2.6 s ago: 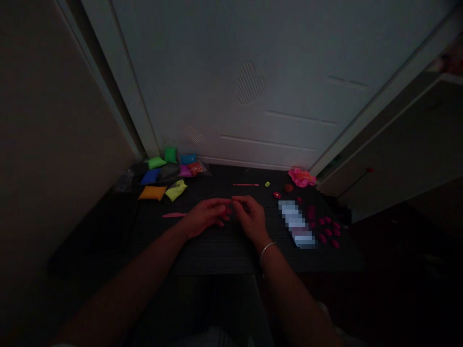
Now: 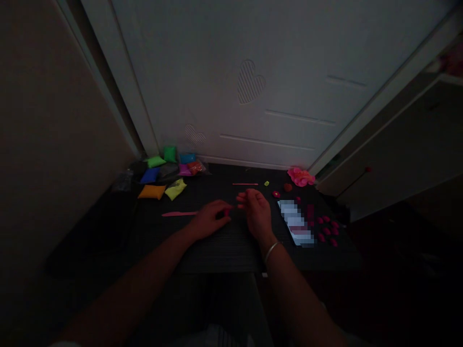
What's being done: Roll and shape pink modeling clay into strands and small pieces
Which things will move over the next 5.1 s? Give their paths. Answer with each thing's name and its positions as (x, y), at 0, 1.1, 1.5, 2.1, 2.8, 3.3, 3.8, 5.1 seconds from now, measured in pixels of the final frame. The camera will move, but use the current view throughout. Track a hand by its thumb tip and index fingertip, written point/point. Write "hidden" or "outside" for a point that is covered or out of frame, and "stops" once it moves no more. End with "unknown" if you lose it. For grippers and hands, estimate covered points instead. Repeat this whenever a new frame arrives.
left hand: (231, 218)/(236, 209) (227, 206)/(228, 206) (227, 209)/(228, 209) (228, 210)/(228, 209) (227, 209)/(230, 207) (225, 207)/(228, 207) (225, 207)/(228, 209) (230, 220)/(234, 211)
right hand: (250, 192)/(248, 191) (227, 210)/(222, 200) (226, 210)/(223, 206) (224, 212)/(224, 206) (227, 210)/(220, 203) (226, 210)/(221, 201) (226, 210)/(222, 204) (242, 197)/(239, 198)

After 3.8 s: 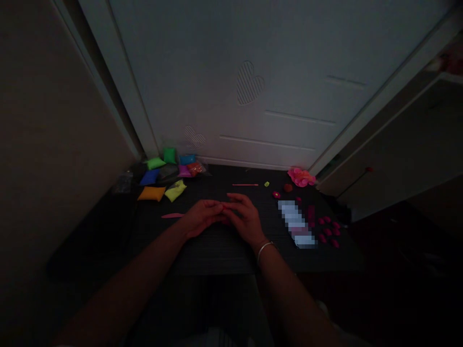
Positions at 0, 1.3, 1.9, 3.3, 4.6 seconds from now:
pink clay lump: hidden hidden (219, 203) (202, 194) hidden
left hand: (225, 208)/(228, 210) (231, 222)/(234, 213) (221, 206)/(222, 199) (210, 192)/(208, 188) (209, 194)/(209, 188)
right hand: (226, 211)/(222, 205) (243, 198)/(239, 199) (234, 207)/(229, 199) (223, 222)/(233, 203) (225, 218)/(225, 199)

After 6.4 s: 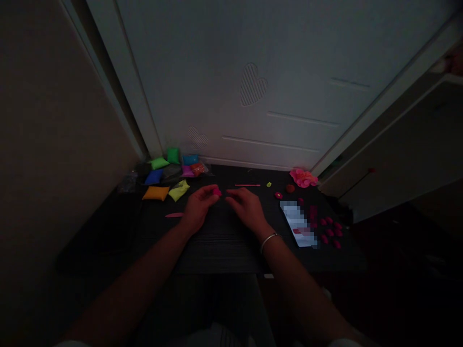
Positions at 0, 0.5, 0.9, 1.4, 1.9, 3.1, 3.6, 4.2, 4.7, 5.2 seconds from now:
pink clay lump: (216, 193) (222, 199) (226, 205) (222, 206) hidden (207, 193) stops
left hand: (220, 196)/(216, 187) (225, 204)/(222, 197) (227, 207)/(224, 202) (225, 208)/(220, 202) (225, 208)/(223, 201) (207, 189)/(208, 184) (206, 188)/(211, 187) stops
right hand: (228, 199)/(226, 193) (227, 205)/(222, 199) (229, 208)/(226, 208) (226, 212)/(220, 208) (228, 208)/(226, 206) (249, 190)/(248, 185) (253, 186)/(252, 182) (255, 185)/(251, 188) (254, 186)/(254, 187) (248, 188)/(246, 188)

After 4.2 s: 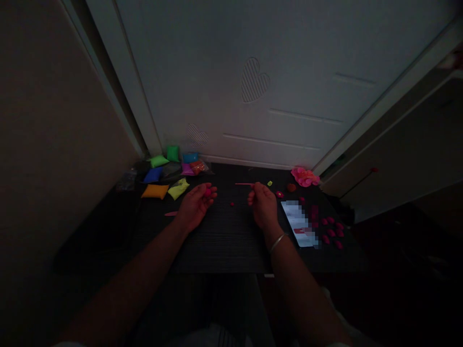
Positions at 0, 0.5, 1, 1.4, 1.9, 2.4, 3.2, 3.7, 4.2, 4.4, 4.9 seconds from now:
small pink clay piece: hidden hidden (246, 191) (245, 191) (244, 191) (243, 190) (235, 202) stops
left hand: (206, 186)/(210, 185) (207, 187)/(210, 186) (207, 187)/(210, 186) (207, 187)/(210, 186) (207, 187)/(209, 186) (208, 187)/(210, 185) (209, 189)/(211, 186) (225, 205)/(226, 201) (231, 205)/(232, 203) stops
right hand: (255, 183)/(251, 186) (254, 184)/(254, 186) (248, 187)/(246, 186) (248, 187)/(248, 189) (246, 188)/(243, 188) (243, 190)/(241, 188) (234, 206)/(232, 204) (239, 207)/(238, 204) (237, 206)/(234, 204) stops

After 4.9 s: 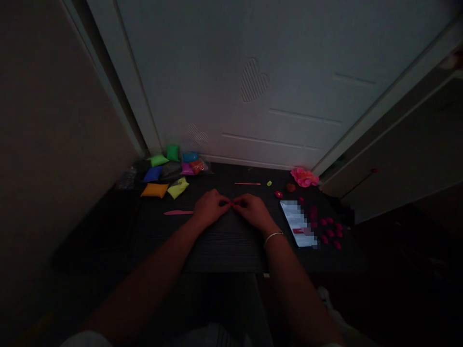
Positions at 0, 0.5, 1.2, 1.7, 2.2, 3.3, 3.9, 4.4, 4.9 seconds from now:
pink clay lump: hidden hidden (220, 190) (229, 195) (228, 199) (226, 199) (224, 197) (228, 197) hidden
left hand: (229, 206)/(229, 202) (228, 204)/(228, 203) (221, 192)/(228, 184) (232, 198)/(231, 192) (232, 201)/(228, 197) (231, 202)/(228, 197) (230, 200)/(227, 195) (229, 195)/(228, 196) (213, 181)/(213, 179)
right hand: (234, 207)/(233, 203) (234, 205)/(233, 204) (241, 199)/(236, 195) (233, 202)/(229, 193) (231, 204)/(228, 201) (230, 205)/(227, 202) (232, 203)/(229, 202) (237, 198)/(233, 194) (235, 201)/(230, 195)

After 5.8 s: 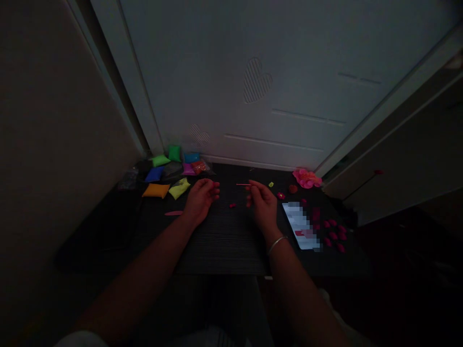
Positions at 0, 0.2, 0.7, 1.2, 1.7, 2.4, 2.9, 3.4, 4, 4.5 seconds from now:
left hand: (214, 183)/(211, 183) (215, 184)/(212, 183) (216, 186)/(212, 181) (221, 185)/(222, 190) (230, 205)/(230, 201) (235, 207)/(235, 203) (233, 207)/(233, 204) stops
right hand: (253, 188)/(250, 183) (251, 188)/(253, 183) (257, 184)/(254, 187) (252, 186)/(251, 188) (249, 188)/(246, 188) (241, 193)/(240, 198) (238, 196)/(237, 198) (237, 199)/(236, 201) (238, 204)/(234, 203) (238, 207)/(234, 200)

